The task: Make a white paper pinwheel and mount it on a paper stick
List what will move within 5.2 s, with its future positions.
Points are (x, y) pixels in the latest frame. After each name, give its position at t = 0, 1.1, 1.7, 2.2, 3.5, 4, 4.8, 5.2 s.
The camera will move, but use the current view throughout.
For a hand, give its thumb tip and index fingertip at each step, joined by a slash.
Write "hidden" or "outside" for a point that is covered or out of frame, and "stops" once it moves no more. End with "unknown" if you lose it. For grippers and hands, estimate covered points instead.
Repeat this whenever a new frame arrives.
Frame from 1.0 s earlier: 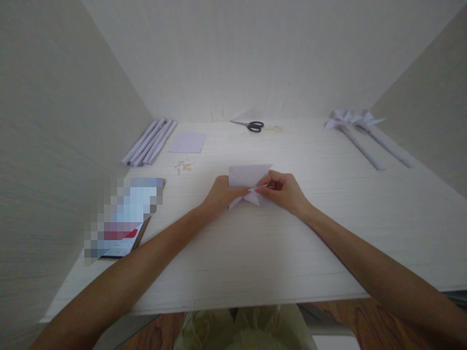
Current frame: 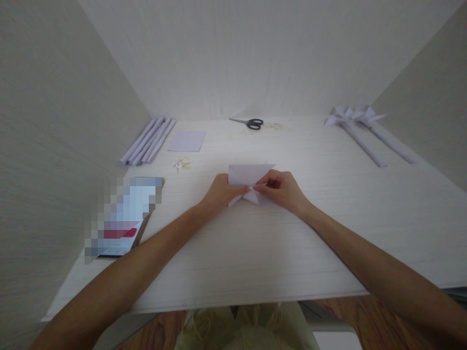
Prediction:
white paper pinwheel head: (250, 186) (249, 184) (249, 183) (250, 183) (254, 187) (258, 174) stops
left hand: (250, 188)/(250, 182) (250, 187)/(249, 182) (251, 186)/(248, 182) (251, 187)/(248, 183) (251, 192)/(251, 189) (244, 173)/(248, 167) (256, 183)/(257, 181) (255, 183)/(255, 183)
right hand: (254, 187)/(256, 188) (254, 185)/(256, 187) (253, 184)/(256, 188) (254, 184)/(256, 187) (256, 191)/(265, 161) (262, 178)/(276, 159) (258, 181)/(276, 163) (258, 182)/(274, 165)

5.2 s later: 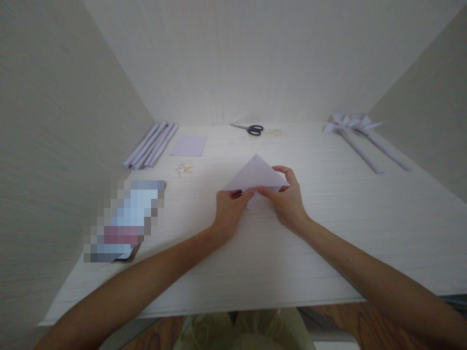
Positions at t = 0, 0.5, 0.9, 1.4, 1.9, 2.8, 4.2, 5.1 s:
white paper pinwheel head: (256, 181) (247, 179) (245, 178) (246, 179) (246, 179) (245, 178) (246, 179) (251, 184)
left hand: (255, 188)/(255, 188) (247, 184)/(247, 185) (244, 183)/(245, 187) (244, 183)/(245, 187) (243, 183)/(244, 186) (243, 184)/(243, 189) (243, 184)/(243, 190) (248, 190)/(248, 191)
right hand: (258, 187)/(274, 171) (275, 176)/(274, 172) (275, 172)/(271, 176) (273, 176)/(272, 183) (271, 179)/(268, 186) (271, 184)/(266, 187) (270, 187)/(268, 187) (276, 187)/(268, 183)

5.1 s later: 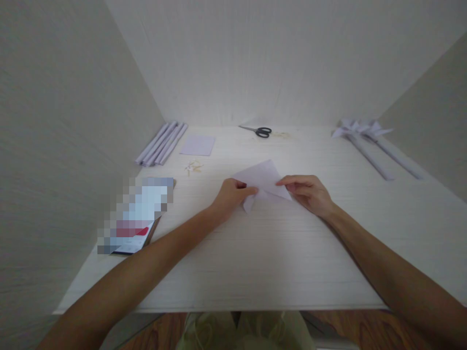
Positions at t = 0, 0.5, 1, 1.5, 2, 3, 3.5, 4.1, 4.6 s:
white paper pinwheel head: (260, 185) (262, 188) (264, 194) stops
left hand: (258, 190)/(257, 192) (259, 194)/(258, 196) (261, 199)/(256, 201) (261, 198)/(257, 200) (261, 198)/(257, 199) (261, 198)/(256, 201) stops
right hand: (286, 189)/(278, 184) (283, 197)/(280, 192) (285, 211)/(280, 206) (281, 200)/(277, 197) (271, 193)/(275, 198) (268, 195)/(272, 198) (267, 199)/(271, 200) stops

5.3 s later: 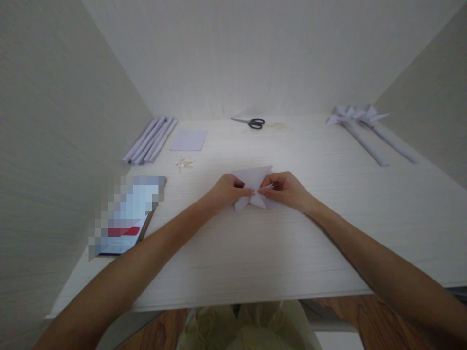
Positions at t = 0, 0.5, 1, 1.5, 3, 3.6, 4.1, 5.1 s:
white paper pinwheel head: (255, 189) (255, 188) (255, 187) (255, 187) (255, 185) (257, 188) (265, 177) (262, 177)
left hand: (255, 194)/(252, 196) (255, 194)/(253, 196) (256, 193)/(253, 196) (255, 192)/(252, 195) (254, 191)/(253, 194) (255, 196)/(252, 199) (252, 179)/(244, 164) (260, 184)/(262, 180)
right hand: (258, 191)/(262, 194) (259, 192)/(263, 194) (258, 191)/(262, 194) (258, 190)/(262, 193) (258, 188)/(263, 190) (261, 195)/(264, 162) (264, 182)/(277, 154) (265, 179)/(281, 156)

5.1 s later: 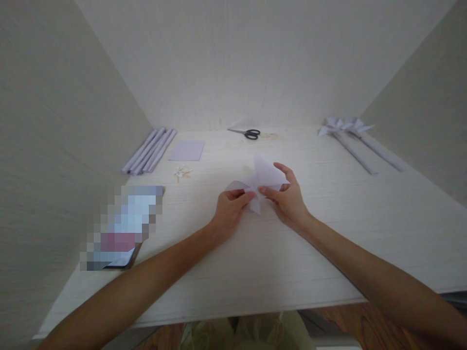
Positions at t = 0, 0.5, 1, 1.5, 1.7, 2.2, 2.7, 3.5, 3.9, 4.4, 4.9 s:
white paper pinwheel head: (258, 186) (256, 185) (256, 184) (255, 185) (253, 185) (253, 195) (255, 202) stops
left hand: (256, 193)/(257, 189) (254, 190)/(255, 188) (255, 190)/(254, 191) (253, 191)/(252, 191) (250, 189)/(250, 188) (251, 197)/(251, 194) (252, 205)/(252, 203) stops
right hand: (260, 188)/(276, 165) (258, 189)/(275, 169) (258, 189)/(273, 173) (257, 191)/(269, 173) (259, 192)/(267, 169) (273, 197)/(271, 192) (279, 214)/(274, 208) (266, 197)/(268, 198) (263, 199)/(266, 202) (258, 203)/(263, 203) (260, 206)/(264, 205)

